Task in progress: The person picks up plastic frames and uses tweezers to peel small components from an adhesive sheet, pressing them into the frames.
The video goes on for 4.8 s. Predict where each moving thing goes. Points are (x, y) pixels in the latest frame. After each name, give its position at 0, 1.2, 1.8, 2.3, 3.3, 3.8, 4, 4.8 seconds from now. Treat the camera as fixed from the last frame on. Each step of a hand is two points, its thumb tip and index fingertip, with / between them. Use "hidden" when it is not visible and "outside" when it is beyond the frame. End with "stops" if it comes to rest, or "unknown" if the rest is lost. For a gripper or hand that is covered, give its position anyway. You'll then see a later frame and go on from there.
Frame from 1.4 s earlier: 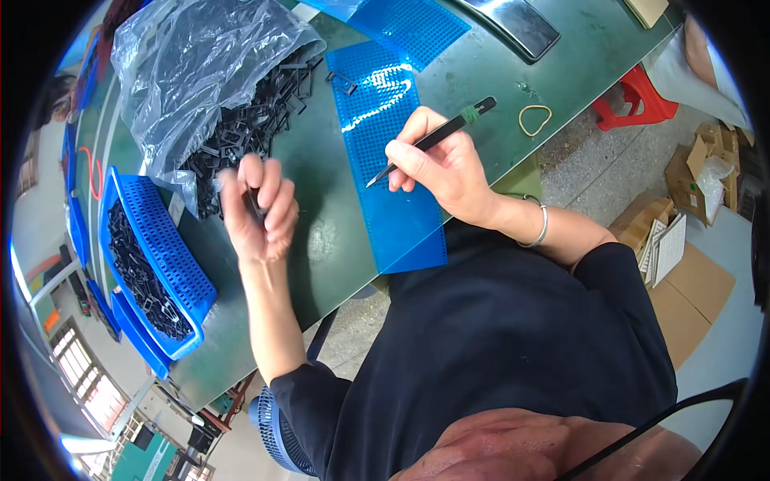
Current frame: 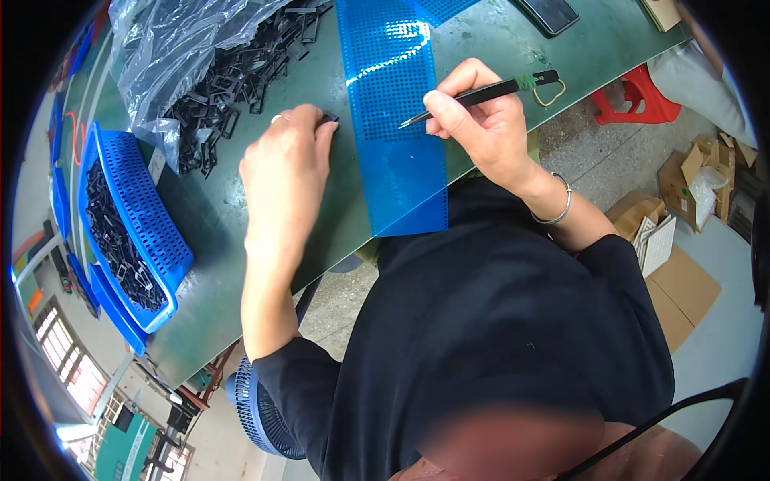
black tweezers with green band: (479, 95) (439, 92) (431, 99) (436, 98) (454, 121) (486, 97) (479, 96) (438, 100)
small black plastic frame: (327, 120) (354, 150) (354, 154) (309, 151) hidden hidden hidden hidden
small black plastic frame: hidden hidden hidden hidden (302, 27) (316, 119) (322, 116) (364, 150)
left hand: (325, 125)/(309, 118) (360, 157)/(361, 142) (361, 161)/(360, 147) (318, 160)/(319, 136) (313, 29)/(291, 32) (306, 122)/(301, 109) (316, 130)/(314, 109) (372, 156)/(368, 144)
right hand: (430, 101)/(443, 106) (388, 111)/(402, 113) (380, 119)/(394, 121) (400, 100)/(409, 110) (403, 132)/(417, 133) (437, 104)/(448, 108) (431, 105)/(443, 110) (396, 119)/(411, 115)

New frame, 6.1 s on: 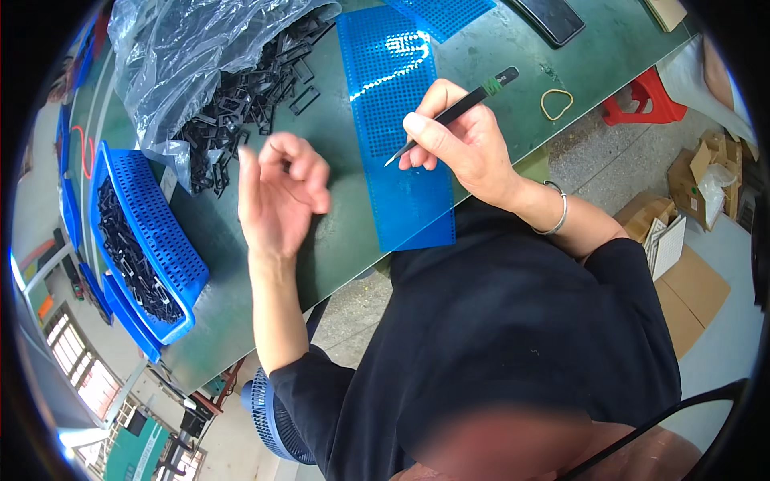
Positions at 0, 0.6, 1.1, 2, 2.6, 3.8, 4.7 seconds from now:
black tweezers with green band: (455, 112) (472, 118) (451, 119) (446, 121) (446, 122) (445, 126) (448, 132)
small black plastic frame: (304, 100) (339, 153) (373, 161) (370, 170) stops
left hand: (287, 144)/(311, 144) (332, 148)/(332, 122) (373, 167)/(370, 149) (372, 173)/(365, 159) stops
right hand: (410, 124)/(422, 129) (420, 134)/(434, 132) (408, 140)/(421, 128) (394, 142)/(410, 142) (393, 143)/(409, 141) (391, 149)/(405, 149) (393, 155)/(403, 153)

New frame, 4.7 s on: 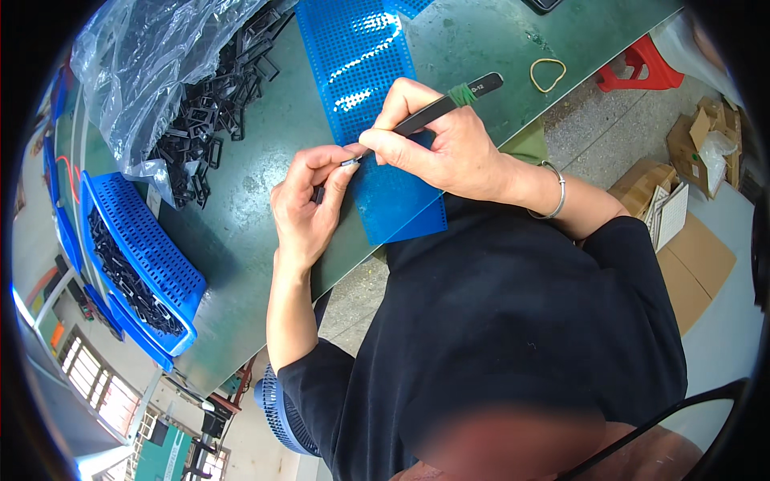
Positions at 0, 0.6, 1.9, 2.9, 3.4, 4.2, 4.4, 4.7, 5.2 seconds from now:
black tweezers with green band: (430, 114) (430, 112) (441, 101) (457, 97) (453, 104) (462, 106) (472, 107) (462, 107) (456, 104)
small black plastic frame: hidden hidden (256, 73) (370, 155) stops
left hand: (350, 166)/(341, 153) (349, 166)/(342, 155) (252, 89)/(244, 81) (369, 158)/(375, 144) stops
right hand: (373, 145)/(384, 141) (373, 142)/(385, 140) (390, 120)/(407, 121) (410, 119)/(428, 116) (398, 129)/(410, 126) (413, 126)/(428, 122) (414, 127)/(428, 123) (414, 122)/(432, 124) (403, 127)/(416, 125)

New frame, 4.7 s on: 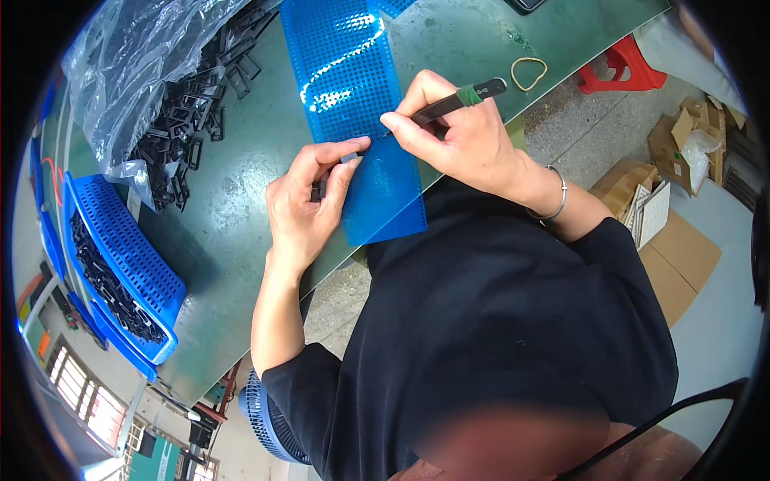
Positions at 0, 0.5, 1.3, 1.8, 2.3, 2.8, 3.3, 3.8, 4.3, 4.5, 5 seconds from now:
black tweezers with green band: (443, 107) (437, 102) (434, 103) (449, 96) (441, 102) (485, 88) (455, 97) (464, 103) (458, 108) (462, 115) (454, 119)
small black plastic frame: hidden hidden hidden hidden (239, 81) (266, 113) (362, 150) (372, 155) (370, 164) stops
left hand: (351, 158)/(354, 143) (352, 158)/(353, 144) (352, 159)/(353, 144) (332, 161)/(336, 144) (247, 88)/(231, 100) (252, 119)/(258, 99) (369, 154)/(363, 119) (381, 161)/(364, 102) (388, 166)/(381, 125) (393, 166)/(385, 146) (392, 167)/(382, 148)
right hand: (394, 122)/(412, 123) (382, 125)/(395, 124) (378, 127)/(391, 127) (389, 111)/(404, 113) (391, 120)/(406, 121) (432, 96)/(445, 99) (402, 118)/(429, 108) (412, 119)/(427, 122) (404, 125)/(417, 128) (407, 133)/(418, 134) (398, 143)/(411, 141)

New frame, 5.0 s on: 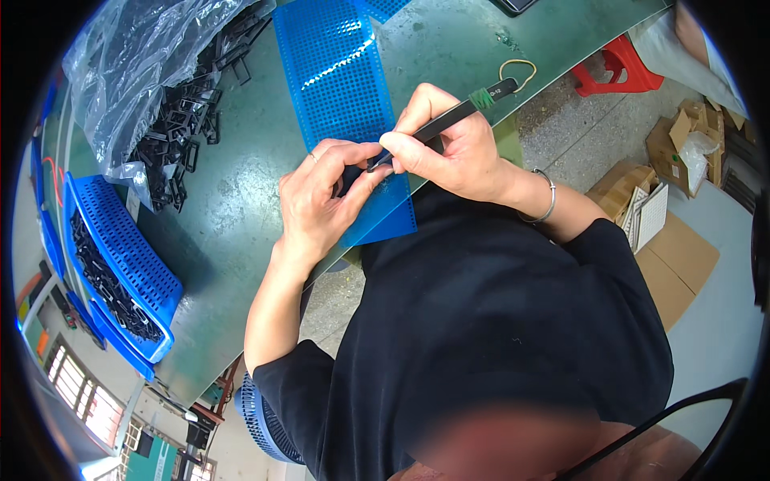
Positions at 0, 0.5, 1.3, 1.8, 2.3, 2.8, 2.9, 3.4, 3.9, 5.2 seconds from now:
black tweezers with green band: (443, 121) (457, 113) (384, 150) (423, 92) (398, 86) (355, 86) (356, 87) (392, 118) (387, 119) (365, 132)
blue adhesive sheet of small components: (344, 117) (344, 117) (308, 133) (300, 150) stops
small black plastic frame: hidden hidden hidden (251, 93) (253, 104) (289, 157) (273, 155) (300, 168) (321, 178) (308, 194)
left hand: (383, 169)/(373, 150) (376, 171)/(367, 149) (243, 90)/(247, 60) (258, 97)/(236, 104) (255, 107)/(246, 99) (299, 143)/(292, 108) (287, 139)/(270, 101) (307, 184)/(306, 165) (327, 185)/(313, 174) (325, 185)/(308, 181)
right hand: (388, 145)/(401, 144) (400, 129)/(414, 130) (345, 187)/(352, 181) (372, 116)/(381, 115) (350, 117)/(360, 113) (316, 124)/(315, 109) (312, 120)/(313, 113) (345, 149)/(362, 137) (346, 147)/(362, 135) (320, 162)/(337, 161)

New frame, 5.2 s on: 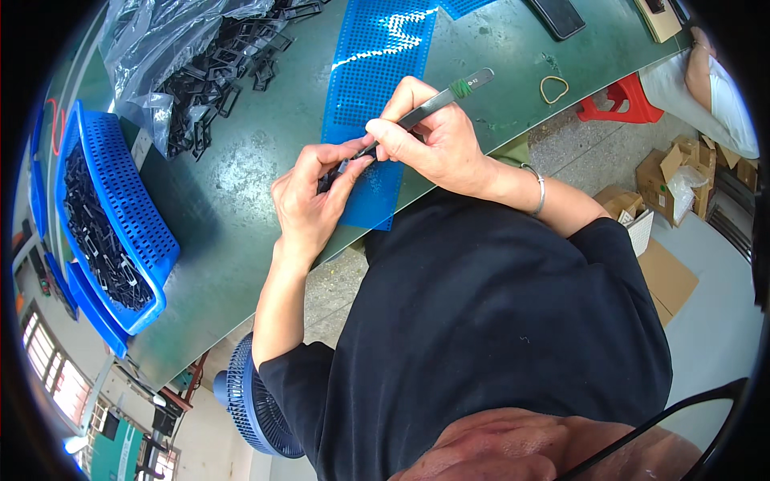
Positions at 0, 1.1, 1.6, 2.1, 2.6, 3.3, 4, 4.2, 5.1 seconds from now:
black tweezers with green band: (422, 112) (418, 116) (437, 102) (435, 95) (514, 17) hidden hidden hidden hidden
clear plastic bag of black frames: (174, 48) (174, 48) (174, 48) (174, 48) (174, 48) outside outside outside outside
small black plastic frame: (343, 165) (326, 168) (106, 213) hidden hidden hidden hidden hidden hidden
small black plastic frame: (326, 182) (346, 193) (257, 199) (257, 199) hidden hidden hidden hidden hidden
left hand: (362, 159)/(347, 151) (346, 159)/(341, 148) (116, 231)/(106, 208) (175, 213)/(169, 196) (114, 255)/(94, 257) (128, 41)/(106, 76) (151, 42)/(148, 35) (114, 73)/(106, 73) (104, 71)/(119, 62)
right hand: (373, 131)/(388, 134) (369, 139)/(374, 135) (390, 116)/(397, 118) (393, 106)/(398, 109) outside unknown

